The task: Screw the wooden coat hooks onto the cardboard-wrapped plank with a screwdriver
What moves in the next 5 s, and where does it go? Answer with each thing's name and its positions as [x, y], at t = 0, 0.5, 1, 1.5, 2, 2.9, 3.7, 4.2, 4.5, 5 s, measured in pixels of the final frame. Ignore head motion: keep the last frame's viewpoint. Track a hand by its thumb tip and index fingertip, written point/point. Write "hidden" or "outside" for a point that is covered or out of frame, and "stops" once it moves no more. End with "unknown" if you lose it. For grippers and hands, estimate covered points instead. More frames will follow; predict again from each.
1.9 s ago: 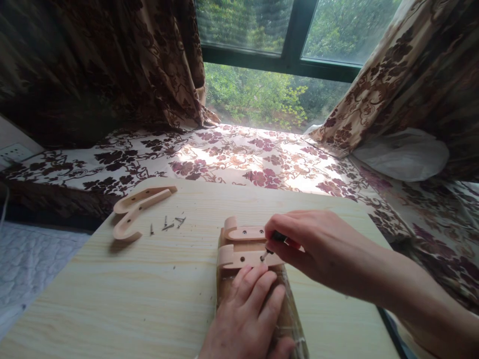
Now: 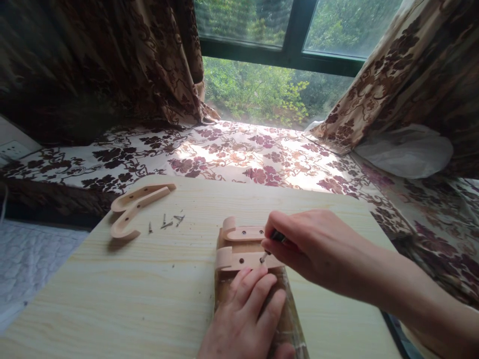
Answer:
black-handled screwdriver: [276, 237] [294, 219] [293, 226] [293, 226] [284, 236] [279, 238] [269, 238] [268, 242] [274, 239] [268, 247]
left hand: [291, 341]/[284, 295] [290, 337]/[283, 295] [291, 341]/[282, 293] [290, 341]/[281, 294] [292, 345]/[281, 296] [292, 344]/[281, 295] [289, 341]/[281, 295] [290, 340]/[282, 296] [270, 309]/[279, 296] [272, 312]/[278, 297]
right hand: [269, 243]/[278, 248] [290, 217]/[298, 221] [287, 224]/[295, 230] [287, 226]/[296, 231] [276, 237]/[284, 243] [275, 245]/[279, 248] [269, 236]/[282, 248] [267, 245]/[278, 254] [273, 244]/[281, 252] [268, 252]/[281, 263]

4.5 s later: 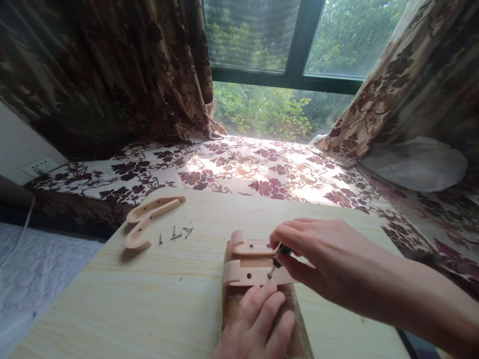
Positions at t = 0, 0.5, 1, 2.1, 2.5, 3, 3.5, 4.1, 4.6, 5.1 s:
left hand: [280, 327]/[289, 314] [282, 330]/[288, 315] [282, 330]/[289, 314] [283, 329]/[292, 315] [281, 332]/[292, 316] [285, 335]/[293, 315] [291, 347]/[295, 316] outside/[294, 314] outside/[294, 313] outside/[294, 316]
right hand: [282, 257]/[290, 265] [277, 264]/[290, 277] [280, 266]/[291, 276] [280, 260]/[289, 267] [280, 257]/[295, 271] [280, 262]/[294, 275] [280, 263]/[291, 273] [286, 258]/[301, 270] [283, 261]/[298, 272] [279, 268]/[288, 275]

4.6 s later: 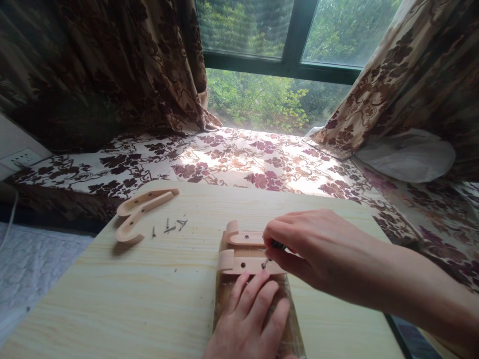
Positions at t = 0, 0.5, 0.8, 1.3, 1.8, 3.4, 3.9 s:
black-handled screwdriver: [275, 246] [273, 251] [280, 242] [279, 245] [272, 238] [316, 254] [311, 270]
left hand: [297, 353]/[287, 300] [299, 358]/[287, 303] [297, 353]/[289, 305] [295, 348]/[288, 304] [287, 345]/[288, 303] outside/[287, 321] [279, 348]/[288, 324]
right hand: [276, 250]/[291, 261] [272, 258]/[281, 264] [273, 241]/[292, 249] [275, 243]/[291, 253] [268, 244]/[285, 247] [317, 262]/[316, 263] [299, 279]/[291, 268]

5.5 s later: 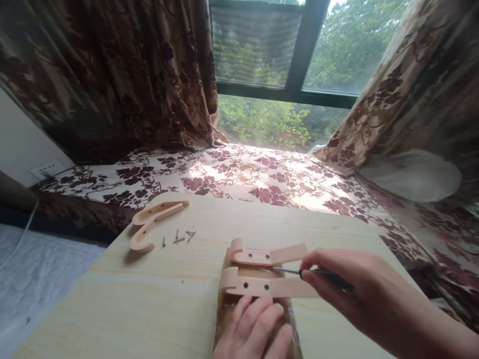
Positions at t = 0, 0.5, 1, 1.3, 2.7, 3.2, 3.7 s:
black-handled screwdriver: [314, 275] [292, 278] [276, 274] [278, 274] [274, 278] [276, 276] [278, 274]
right hand: [307, 277]/[309, 284] [289, 279]/[303, 295] [277, 275]/[287, 289] [282, 273]/[285, 277] [273, 277]/[276, 292] unknown

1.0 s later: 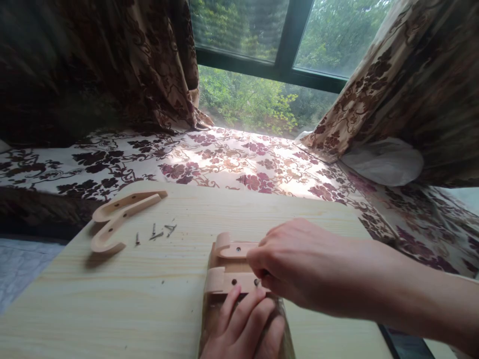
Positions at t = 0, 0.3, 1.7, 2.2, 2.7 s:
left hand: [271, 334]/[281, 319] [284, 352]/[282, 319] outside/[285, 320] outside/[287, 323] outside/[287, 321]
right hand: [269, 275]/[280, 290] [274, 273]/[277, 277] [265, 280]/[269, 298] unknown

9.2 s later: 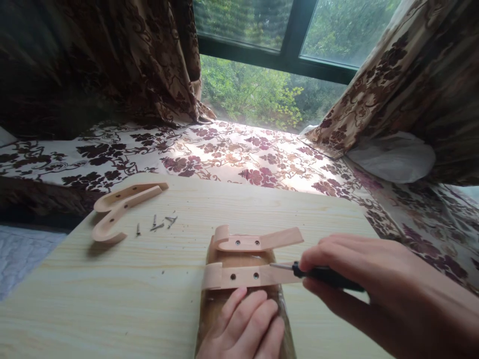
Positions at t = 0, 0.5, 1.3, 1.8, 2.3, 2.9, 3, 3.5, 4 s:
black-handled screwdriver: [316, 273] [287, 275] [264, 278] [259, 265] [268, 259] [267, 268] [271, 266] [263, 265] [261, 276]
left hand: [271, 338]/[281, 323] [270, 345]/[281, 323] [275, 343]/[282, 321] [269, 335]/[280, 322] outside/[283, 322] outside/[281, 325] outside/[281, 324] [272, 332]/[280, 320] [280, 345]/[280, 320]
right hand: [308, 280]/[306, 285] [288, 280]/[294, 299] [283, 287]/[282, 312] [266, 263]/[270, 270] [270, 261]/[274, 268] [272, 265]/[273, 269] [280, 266]/[277, 263] [274, 263]/[283, 278] [280, 282]/[283, 294]

